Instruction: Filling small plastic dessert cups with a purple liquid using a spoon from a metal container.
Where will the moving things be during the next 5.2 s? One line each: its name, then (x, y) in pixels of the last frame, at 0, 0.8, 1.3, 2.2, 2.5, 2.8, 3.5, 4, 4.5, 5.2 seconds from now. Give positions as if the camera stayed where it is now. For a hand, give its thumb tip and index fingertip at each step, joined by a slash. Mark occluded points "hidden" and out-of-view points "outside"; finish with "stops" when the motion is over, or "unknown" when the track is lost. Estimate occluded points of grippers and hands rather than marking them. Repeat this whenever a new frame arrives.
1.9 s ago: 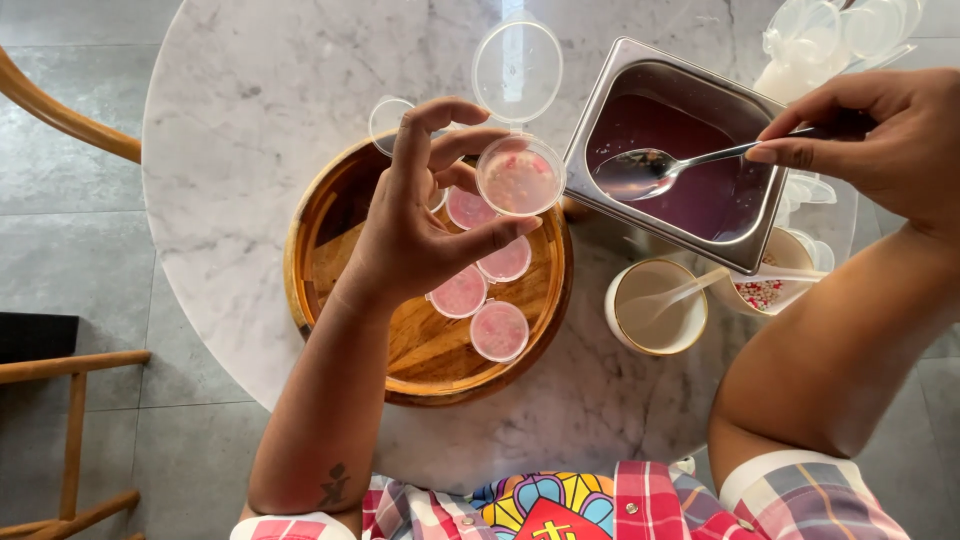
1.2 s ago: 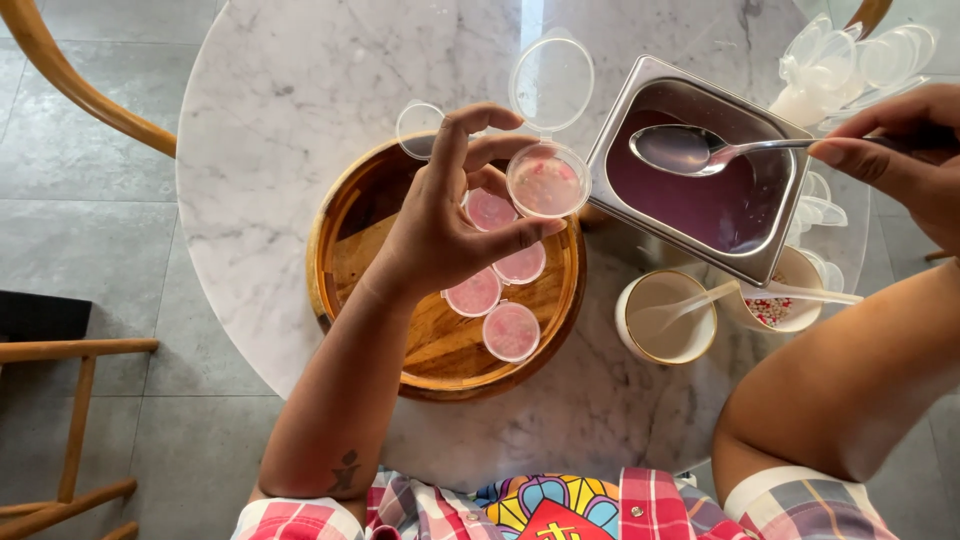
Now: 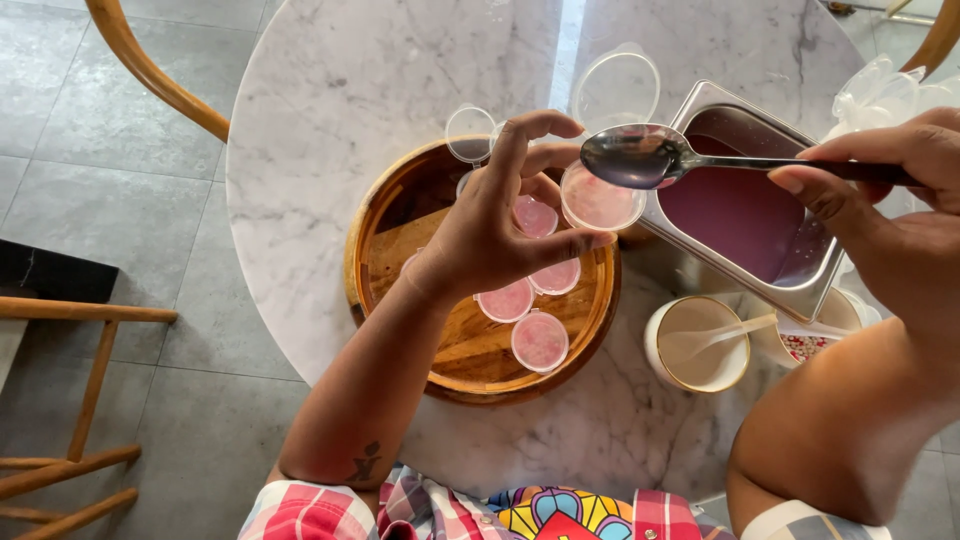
metal spoon: (735, 162) (747, 160) (872, 153) (750, 178) (749, 195) (759, 206) (794, 201) (797, 191) (824, 170) (831, 163)
right hand: (782, 167)/(817, 157) (811, 155)/(853, 155) (930, 160)/outside (756, 177)/(758, 176) (750, 207)/(735, 206) (765, 215)/(776, 205) (827, 196)/(862, 185) (839, 187)/(872, 185) (875, 178)/(902, 176) (893, 171)/(929, 169)

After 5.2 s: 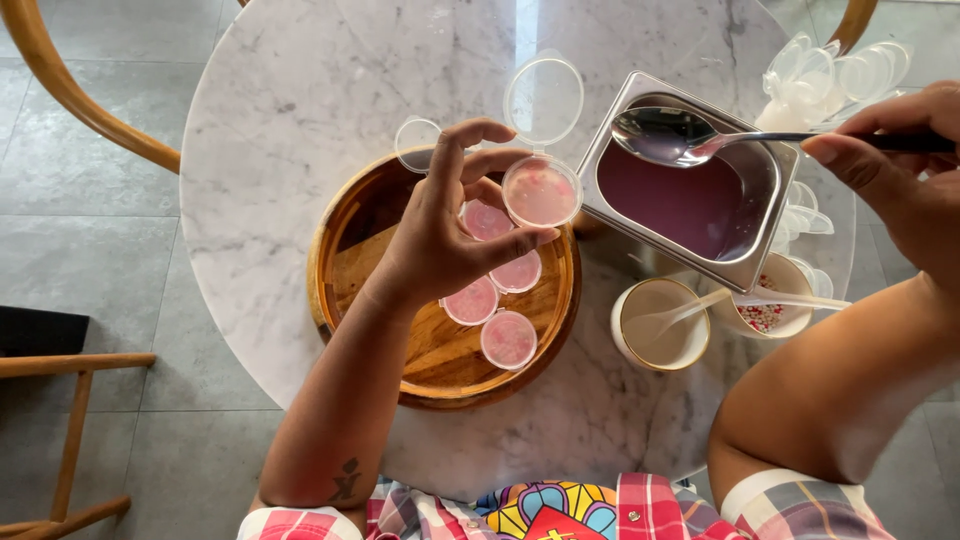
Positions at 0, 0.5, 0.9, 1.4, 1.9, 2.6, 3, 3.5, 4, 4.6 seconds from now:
metal spoon: (759, 137) (675, 146) (681, 139) (707, 135) (735, 129) (731, 130) (725, 170) (722, 175) (713, 186) (705, 191)
right hand: (814, 138)/(846, 133) (717, 143)/(757, 135) (726, 136)/(768, 120) (768, 126)/(818, 130) (803, 119)/(846, 139) (767, 142)/(821, 127) (753, 181)/(786, 187) (744, 187)/(773, 191) (744, 194)/(765, 196) (730, 208)/(750, 201)

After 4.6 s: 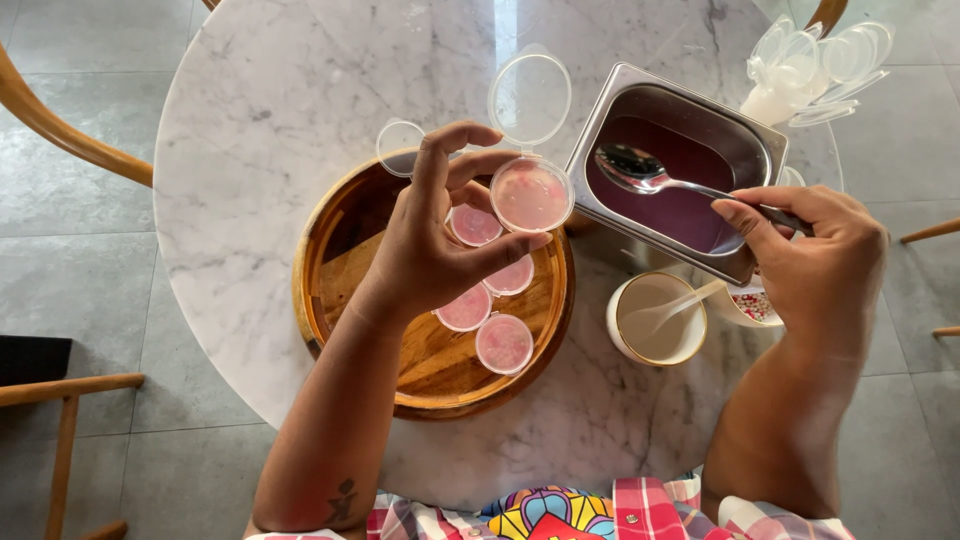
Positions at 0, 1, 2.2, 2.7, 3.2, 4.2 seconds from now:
metal spoon: (694, 187) (693, 197) (691, 196) (696, 194) (702, 194) (714, 182)
right hand: (720, 203)/(740, 195) (718, 208)/(738, 208) (716, 210)/(741, 207) (717, 211)/(743, 212) (720, 209)/(751, 216) (732, 199)/(768, 215)

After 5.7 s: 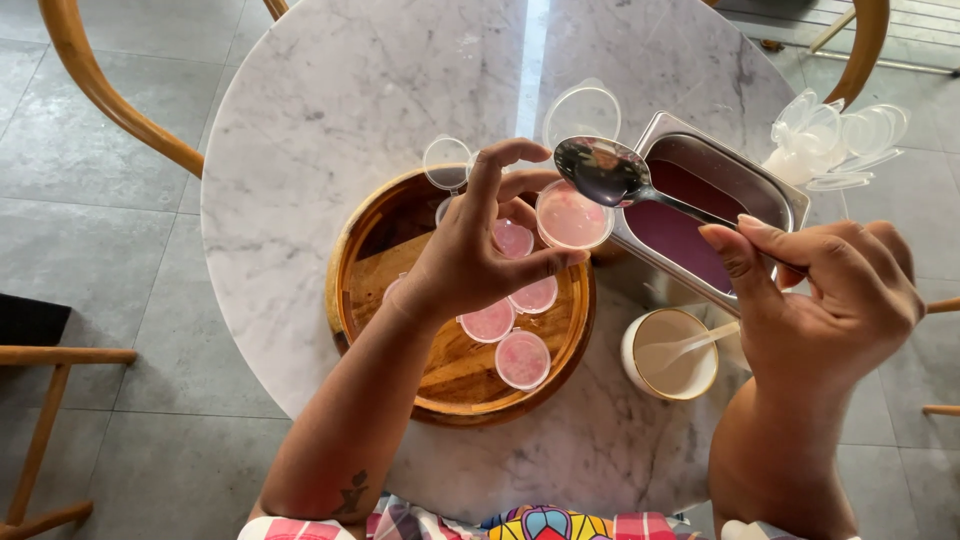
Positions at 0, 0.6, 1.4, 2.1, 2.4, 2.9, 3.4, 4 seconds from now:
metal spoon: (679, 207) (693, 224) (697, 228) (801, 168) (770, 192) (737, 206) (725, 216) (746, 206)
right hand: (709, 228)/(750, 235) (714, 240)/(759, 251) (715, 244)/(763, 257) (828, 189)/(869, 203) (793, 200)/(829, 213) (756, 213)/(793, 216) (744, 222)/(773, 227) (771, 220)/(813, 230)

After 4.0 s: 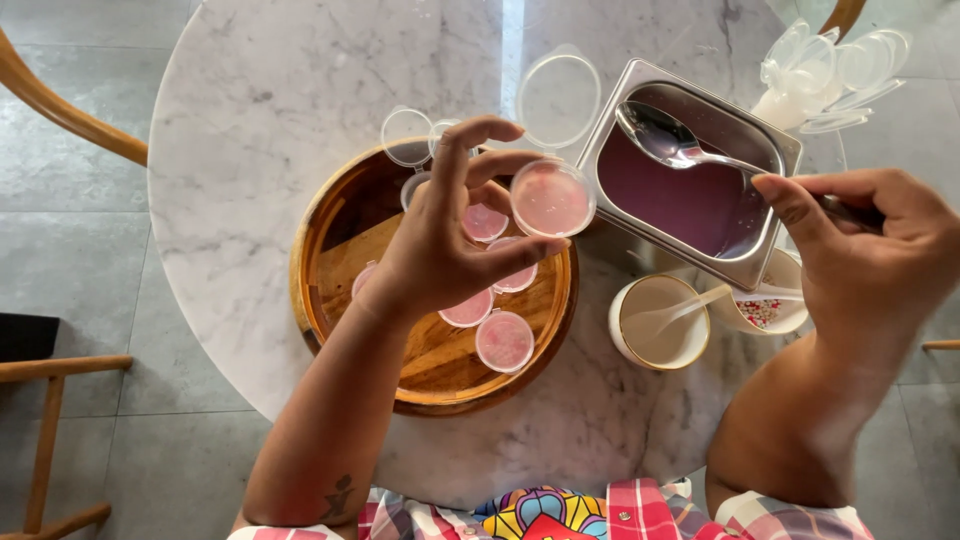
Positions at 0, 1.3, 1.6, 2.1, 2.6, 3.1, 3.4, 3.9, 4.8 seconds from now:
metal spoon: (729, 162) (658, 208) (733, 170) (731, 164) (708, 166) (712, 165) (718, 169) (711, 184) (673, 207)
right hand: (756, 176)/(802, 184) (677, 225)/(734, 237) (751, 202)/(809, 198) (748, 169)/(802, 181) (720, 168)/(766, 187) (734, 174)/(776, 183) (743, 177)/(785, 184) (738, 194)/(792, 203) (685, 226)/(751, 235)

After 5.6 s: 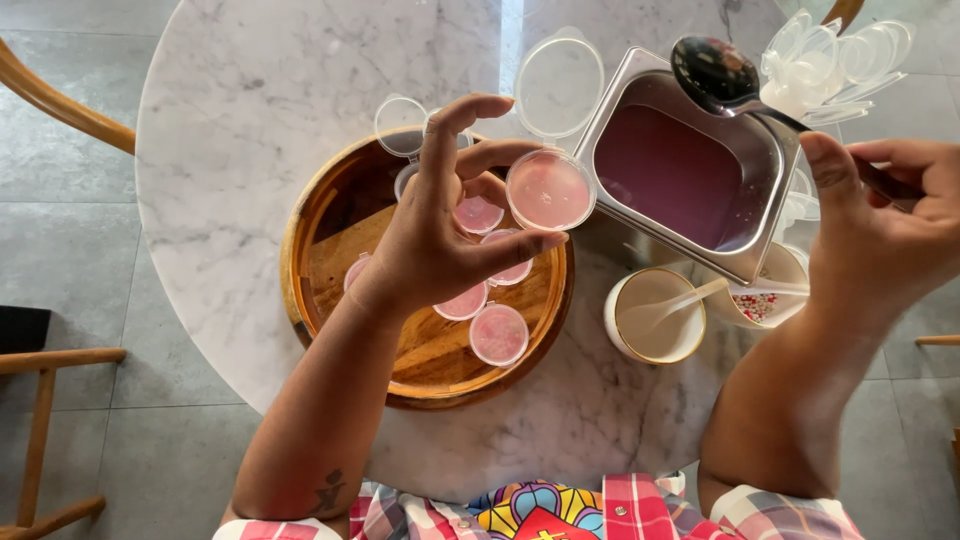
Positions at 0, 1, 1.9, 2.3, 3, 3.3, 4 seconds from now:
metal spoon: (783, 120) (712, 163) (710, 163) (711, 162) (727, 167) (720, 195) (690, 188)
right hand: (807, 132)/(860, 156) (731, 167)/(780, 183) (728, 168)/(776, 182) (733, 168)/(776, 182) (758, 175)/(810, 193) (767, 206)/(819, 219) (712, 211)/(785, 226)

